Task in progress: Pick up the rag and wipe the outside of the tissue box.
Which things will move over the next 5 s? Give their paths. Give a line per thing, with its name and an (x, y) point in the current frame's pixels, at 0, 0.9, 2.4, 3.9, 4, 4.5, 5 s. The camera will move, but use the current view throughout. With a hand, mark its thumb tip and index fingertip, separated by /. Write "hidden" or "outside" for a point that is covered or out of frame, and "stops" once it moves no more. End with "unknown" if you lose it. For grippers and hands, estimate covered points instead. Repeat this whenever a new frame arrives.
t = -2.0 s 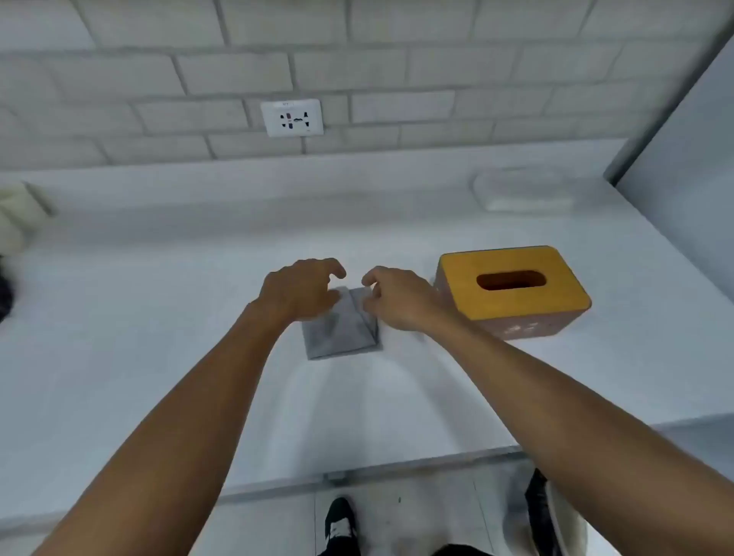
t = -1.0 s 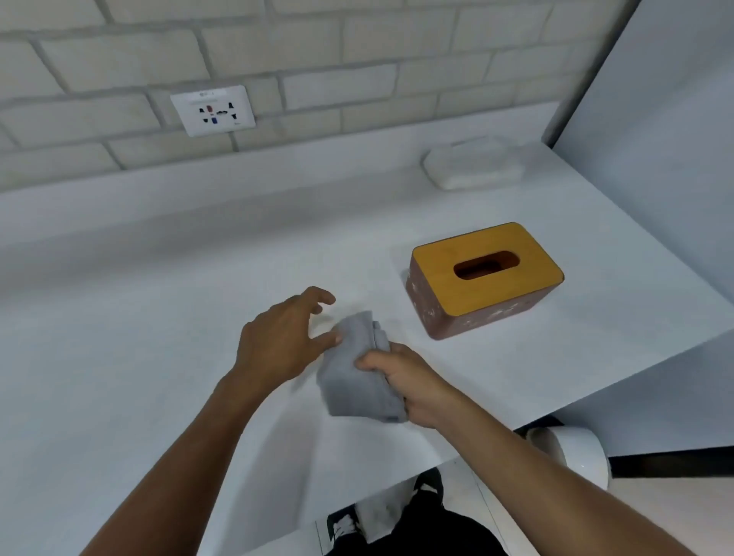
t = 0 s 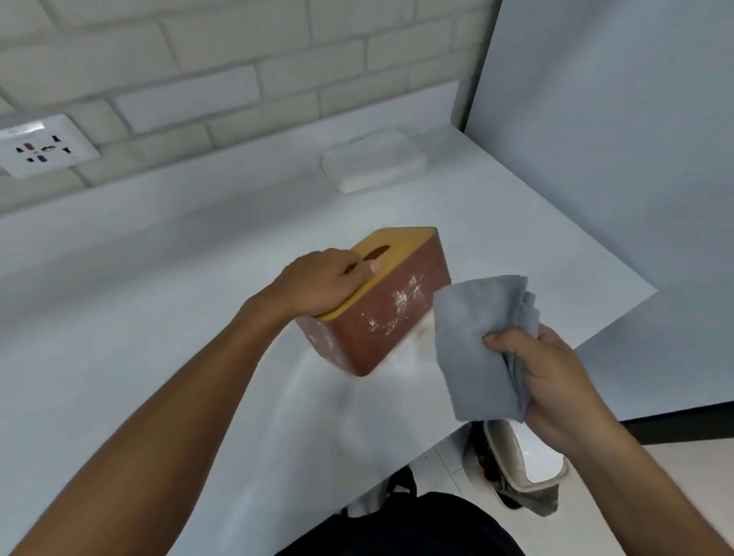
gray cloth rag: (482, 346) (451, 314) (409, 253) (447, 269) (447, 285) (443, 281) (433, 267)
reddish-brown tissue box with yellow lid: (378, 299) (349, 314) (356, 306) (365, 310) (363, 311) (361, 307) (357, 302)
left hand: (377, 260)/(355, 288) (335, 266)/(354, 292) (364, 255)/(357, 280) (375, 248)/(373, 280) (376, 249)/(370, 283) (370, 245)/(366, 280) (366, 237)/(363, 272)
right hand: (484, 336)/(471, 323) (468, 300)/(464, 306) (411, 269)/(414, 232) (438, 263)/(430, 258) (443, 282)/(434, 290) (437, 288)/(440, 259) (428, 271)/(431, 243)

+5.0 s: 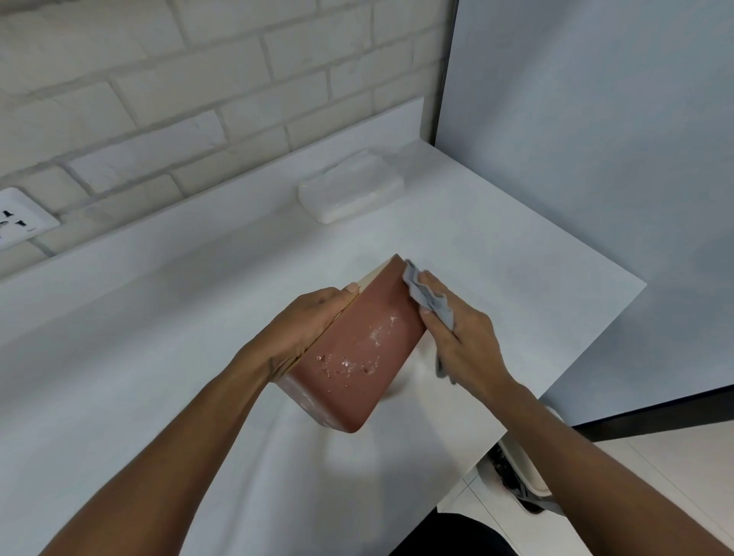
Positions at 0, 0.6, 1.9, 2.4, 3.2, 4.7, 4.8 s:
gray cloth rag: (430, 300) (439, 312) (408, 290) (407, 279) (423, 299) (407, 307) (416, 302)
left hand: (358, 280)/(358, 313) (353, 281)/(363, 306) (351, 279)/(364, 305) (354, 276)/(365, 301) (342, 275)/(355, 305) (355, 280)/(364, 241) (357, 281)/(364, 244)
right hand: (426, 305)/(424, 274) (438, 322)/(433, 288) (409, 301)/(407, 275) (405, 284)/(403, 255) (421, 309)/(417, 281) (410, 320)/(402, 290) (418, 313)/(411, 286)

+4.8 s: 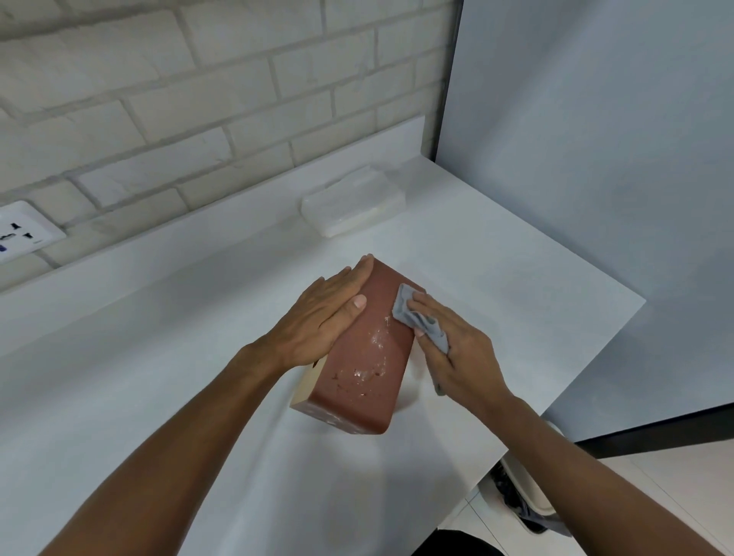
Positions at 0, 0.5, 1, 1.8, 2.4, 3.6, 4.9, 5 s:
gray cloth rag: (419, 318) (416, 328) (404, 333) (425, 320) (403, 323) (424, 278) (420, 281) (429, 268)
reddish-brown tissue box with yellow lid: (360, 347) (363, 348) (365, 351) (365, 351) (361, 352) (385, 322) (392, 298) (393, 299)
left hand: (360, 297)/(367, 260) (361, 297)/(367, 258) (365, 302)/(369, 260) (364, 302)/(367, 264) (355, 304)/(364, 264) (375, 274)/(372, 239) (375, 255)/(371, 225) (378, 255)/(375, 225)
right hand: (420, 329)/(413, 302) (416, 340)/(410, 312) (407, 346)/(401, 317) (426, 331)/(421, 307) (403, 336)/(398, 302) (427, 281)/(417, 260) (425, 288)/(412, 269) (433, 273)/(421, 254)

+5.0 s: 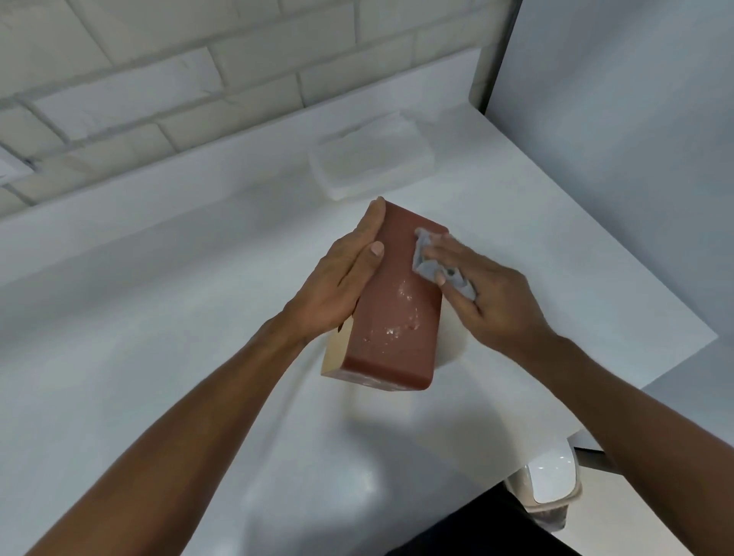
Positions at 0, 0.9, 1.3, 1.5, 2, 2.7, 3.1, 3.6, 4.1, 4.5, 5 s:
gray cloth rag: (436, 266) (428, 288) (440, 298) (433, 294) (452, 278) (459, 292) (447, 291) (430, 301) (454, 301) (443, 298) (429, 312)
reddish-brown tissue box with yellow lid: (385, 298) (396, 302) (397, 303) (398, 302) (397, 303) (401, 303) (400, 303) (395, 302) (401, 304) stops
left hand: (374, 243)/(377, 202) (388, 241)/(388, 201) (390, 242)/(393, 199) (390, 243)/(390, 201) (385, 244)/(385, 204) (393, 244)/(392, 202) (392, 241)/(392, 199) (377, 244)/(381, 206) (389, 242)/(392, 203) (386, 245)/(392, 207) (408, 248)/(406, 201)
right hand: (440, 273)/(430, 246) (429, 301)/(417, 271) (446, 309)/(434, 280) (434, 309)/(425, 278) (455, 286)/(445, 260) (463, 292)/(450, 268) (447, 297)/(437, 269) (437, 308)/(418, 284) (457, 306)/(445, 278) (446, 304)/(433, 279) (425, 333)/(416, 283)

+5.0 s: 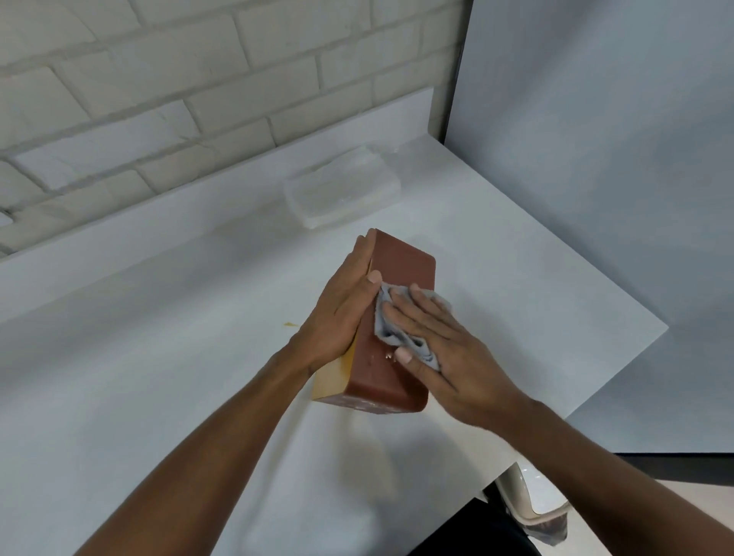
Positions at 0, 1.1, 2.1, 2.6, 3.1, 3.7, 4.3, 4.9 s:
gray cloth rag: (401, 324) (426, 326) (437, 348) (424, 345) (438, 361) (407, 364) (430, 368) (431, 376)
right hand: (398, 344)/(388, 299) (428, 341)/(416, 305) (436, 360)/(425, 325) (429, 360)/(415, 326) (438, 369)/(428, 335) (409, 379)/(397, 343) (433, 383)/(418, 351) (431, 392)/(419, 355)

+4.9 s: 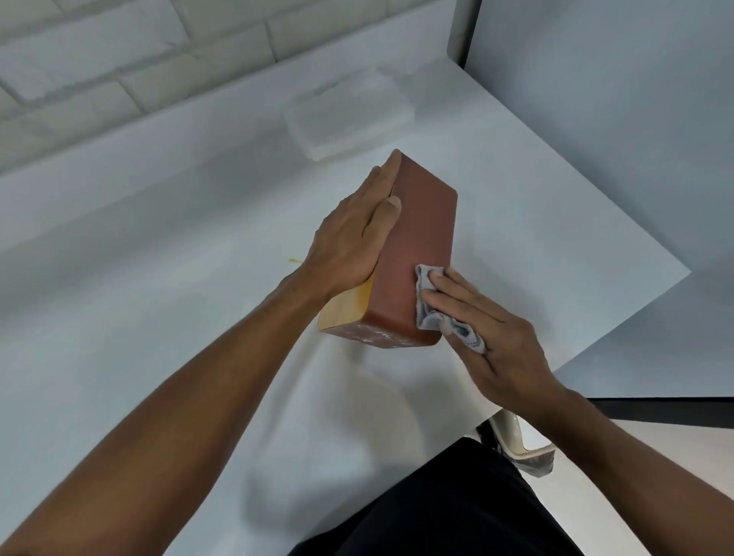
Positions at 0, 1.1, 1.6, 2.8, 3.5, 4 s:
gray cloth rag: (442, 307) (415, 315) (402, 302) (422, 276) (461, 334) (505, 287)
reddish-brown tissue box with yellow lid: (393, 252) (393, 252) (390, 251) (396, 254) (396, 259) (409, 253)
left hand: (390, 194)/(395, 149) (384, 193)/(388, 149) (377, 196)/(379, 154) (384, 196)/(387, 149) (391, 323)/(399, 209) (373, 107)/(386, 107)
right hand: (441, 323)/(430, 287) (410, 335)/(403, 292) (394, 324)/(381, 284) (415, 291)/(406, 253) (459, 292)/(433, 311) (511, 237)/(484, 259)

